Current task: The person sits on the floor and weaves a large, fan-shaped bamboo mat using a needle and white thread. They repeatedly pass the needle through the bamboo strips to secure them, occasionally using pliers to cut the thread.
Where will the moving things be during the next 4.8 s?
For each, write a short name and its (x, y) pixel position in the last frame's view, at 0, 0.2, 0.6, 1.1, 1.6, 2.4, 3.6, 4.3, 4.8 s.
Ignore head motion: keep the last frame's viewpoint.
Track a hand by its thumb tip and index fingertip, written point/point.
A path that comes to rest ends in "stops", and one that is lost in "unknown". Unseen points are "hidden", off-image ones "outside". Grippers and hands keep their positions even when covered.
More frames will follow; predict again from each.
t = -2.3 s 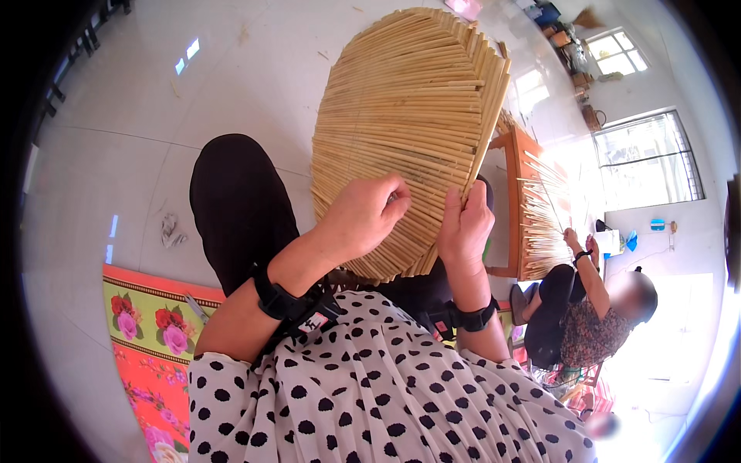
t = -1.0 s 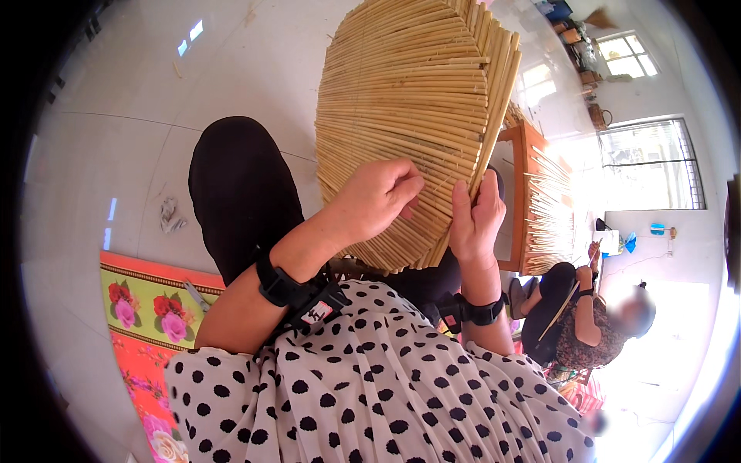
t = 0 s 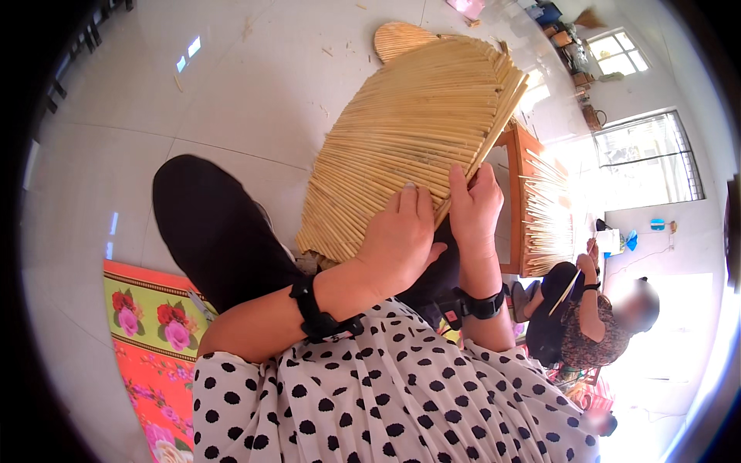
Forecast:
oval bamboo stalk mat: (405, 141) (405, 151) (385, 149) (335, 139) (337, 140) (327, 116) (344, 104) (348, 120) (321, 128)
needle with white thread: hidden hidden (416, 163) (374, 112) (367, 110) (382, 116) (424, 101) (420, 116) (392, 146)
left hand: (437, 243)/(426, 201) (430, 216)/(414, 199) (362, 142)/(345, 133) (325, 68)/(320, 60) (327, 54)/(326, 44) (379, 40)/(383, 27) (150, 302)/(148, 301) (173, 323)/(172, 320) (202, 351)/(192, 348)
right hand: (454, 166)/(466, 177) (455, 166)/(452, 176) (455, 134)/(477, 114) (396, 98)/(408, 86) (390, 97)/(406, 89) (419, 112)/(428, 108) (458, 85)/(458, 81) (454, 106)/(464, 108) (429, 130)/(439, 123)

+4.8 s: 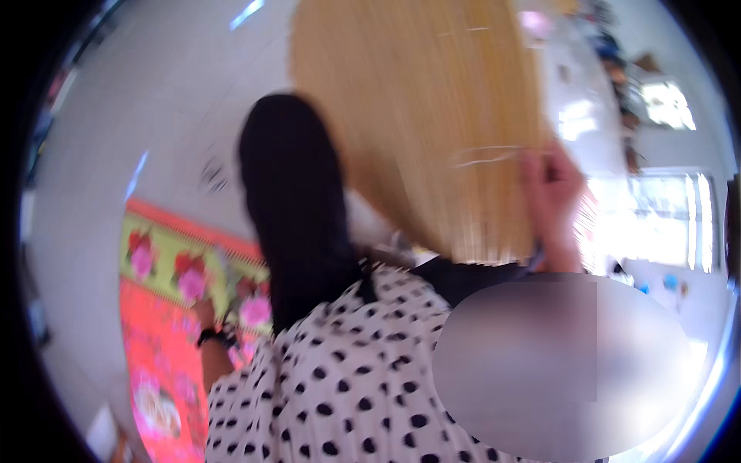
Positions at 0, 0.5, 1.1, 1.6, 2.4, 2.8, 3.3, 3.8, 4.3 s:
oval bamboo stalk mat: (426, 116) (447, 113) (436, 109) (447, 109) stops
red-handled pliers: hidden hidden (225, 298) (241, 285) (371, 188) (452, 199) (449, 199) (457, 201) (460, 199)
needle with white thread: (486, 155) (527, 129) (489, 145) (493, 154) (490, 166) (502, 171) (501, 172) (508, 176) (510, 175)
left hand: (211, 289)/(201, 284) (242, 305)/(235, 304) (244, 310)/(222, 299) (232, 301)/(224, 301) (370, 188)/(392, 182) (447, 203)/(458, 210) (444, 200)/(456, 205) (452, 205)/(458, 215) (456, 202)/(464, 213)
right hand: (524, 153)/(532, 150) (564, 128)/(565, 120) (525, 141)/(535, 138) (520, 154)/(528, 148) (517, 167)/(527, 160) (516, 178)/(526, 170) stops

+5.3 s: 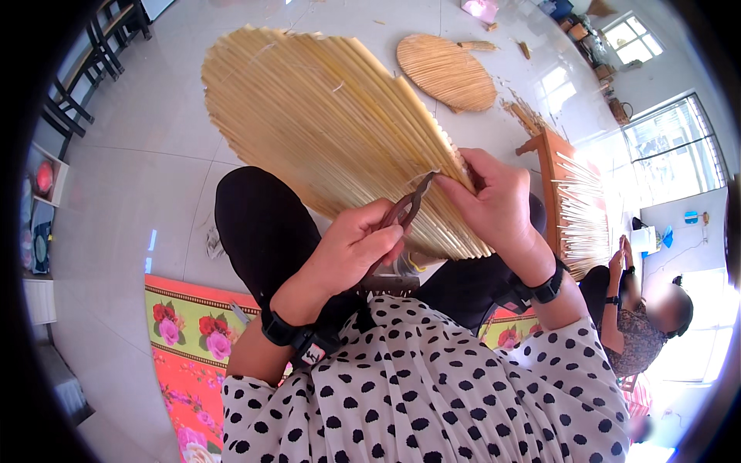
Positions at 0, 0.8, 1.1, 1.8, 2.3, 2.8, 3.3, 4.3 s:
oval bamboo stalk mat: (342, 139) (372, 134) (364, 133) (340, 154) (319, 156) (336, 153) (331, 153) (367, 133)
red-handled pliers: (403, 213) (204, 301) (224, 352) hidden hidden hidden hidden hidden
needle with white thread: (431, 174) (360, 144) (361, 149) (367, 160) (400, 192) (315, 211) (195, 264) (356, 27)
left hand: (393, 231)/(408, 234) (202, 300)/(212, 281) (225, 346)/(230, 349) (199, 239)/(187, 220) (397, 211)/(389, 209) (230, 271)/(227, 274) (138, 289)/(140, 272) outside
right hand: (439, 178)/(453, 157) (447, 136)/(459, 117) (438, 134)/(449, 120) (422, 164)/(431, 143) (418, 191)/(425, 166) (426, 168)/(432, 145) (420, 161)/(425, 136) (437, 105)/(433, 93)

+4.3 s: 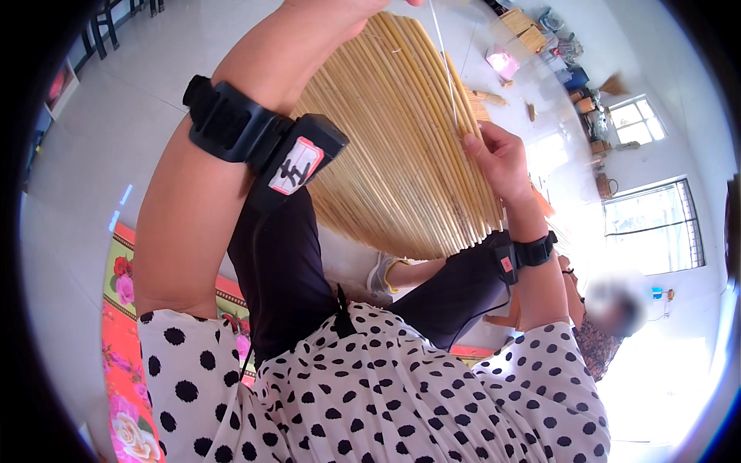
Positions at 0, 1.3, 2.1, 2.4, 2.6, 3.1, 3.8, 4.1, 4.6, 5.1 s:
oval bamboo stalk mat: (394, 145) (360, 132) (342, 141) (318, 152) (315, 173) (307, 190) (297, 192) stops
needle with white thread: (442, 52) (431, 177) (403, 198) (344, 243) (313, 265) (275, 287) (271, 293) (272, 292) (276, 295) (283, 294)
left hand: outside (408, 194)/(418, 181) (381, 215)/(393, 205) (324, 260)/(337, 243) (289, 283)/(302, 264) (253, 301)/(269, 274) (247, 307)/(262, 280) (252, 308)/(261, 285) (261, 299)/(264, 284) (271, 290)/(275, 277)
right hand: (463, 138)/(461, 128) (448, 182)/(458, 157) (424, 204)/(434, 176) (382, 248)/(395, 206) (367, 281)/(373, 227) (353, 307)/(341, 235) (355, 306)/(319, 228) stops

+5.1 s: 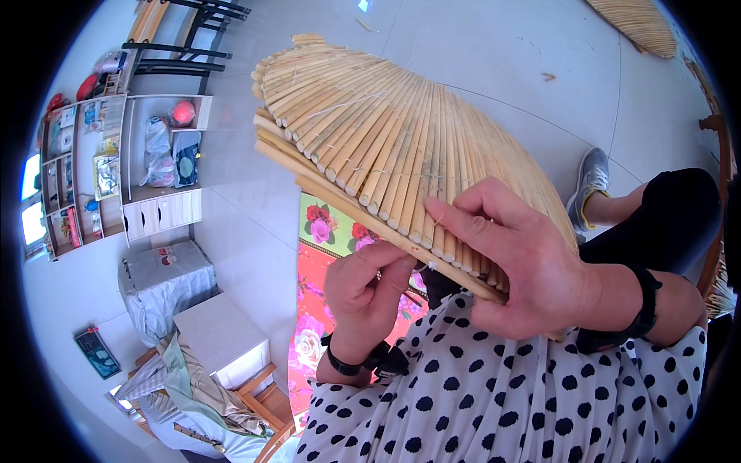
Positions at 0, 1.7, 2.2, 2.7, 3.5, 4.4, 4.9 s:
oval bamboo stalk mat: (411, 157) (374, 102) (425, 84) (420, 78) (450, 58) (483, 53) (487, 55)
needle with white thread: (418, 265) (454, 167) (481, 112) (485, 102) (510, 93) (576, 120) (583, 120)
left hand: (408, 260)/(408, 249) (433, 200)/(439, 193) (468, 149)/(471, 128) (472, 137)/(475, 117) (496, 131)/(498, 109) (554, 154)/(560, 127) (560, 151)/(569, 126)
right hand: (487, 289)/(437, 203) (480, 156)/(505, 149) (522, 81)/(522, 56) (522, 72)/(516, 40) (582, 77)/(575, 39) (611, 108)/(612, 67) (615, 109)/(615, 68)

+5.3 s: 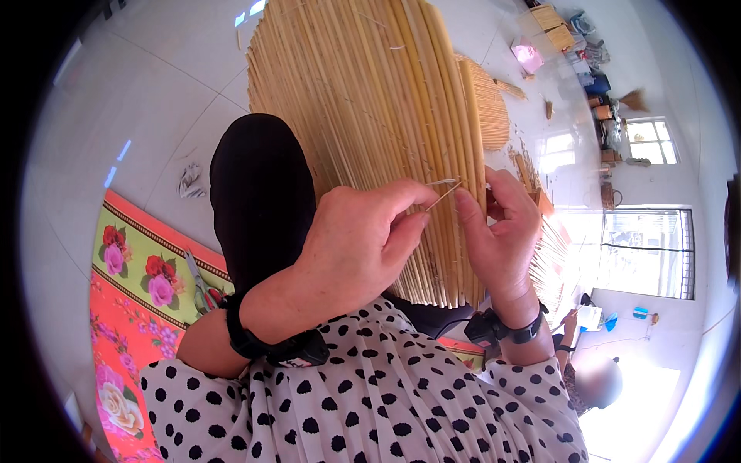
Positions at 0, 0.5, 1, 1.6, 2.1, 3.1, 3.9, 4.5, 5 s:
oval bamboo stalk mat: (373, 125) (375, 126) (369, 126) (368, 126) (367, 125) (380, 146) (333, 163) (340, 174) (330, 176)
needle with white thread: (441, 198) (440, 198) (438, 201) (437, 202) (434, 202) (416, 209) (299, 263) (290, 276) (293, 281)
left hand: (417, 216)/(427, 199) (415, 219)/(424, 203) (413, 222)/(421, 206) (411, 222)/(420, 206) (407, 225)/(415, 208) (390, 228)/(404, 211) (280, 293)/(288, 265) (270, 295)/(278, 267) (272, 296)/(274, 279)
right hand: (458, 192)/(469, 165) (458, 193)/(470, 167) (451, 196)/(466, 166) (450, 197)/(464, 167) (448, 195)/(463, 168) (429, 219)/(446, 191) (367, 291)/(359, 211) (375, 301)/(363, 214) (368, 303)/(346, 216)

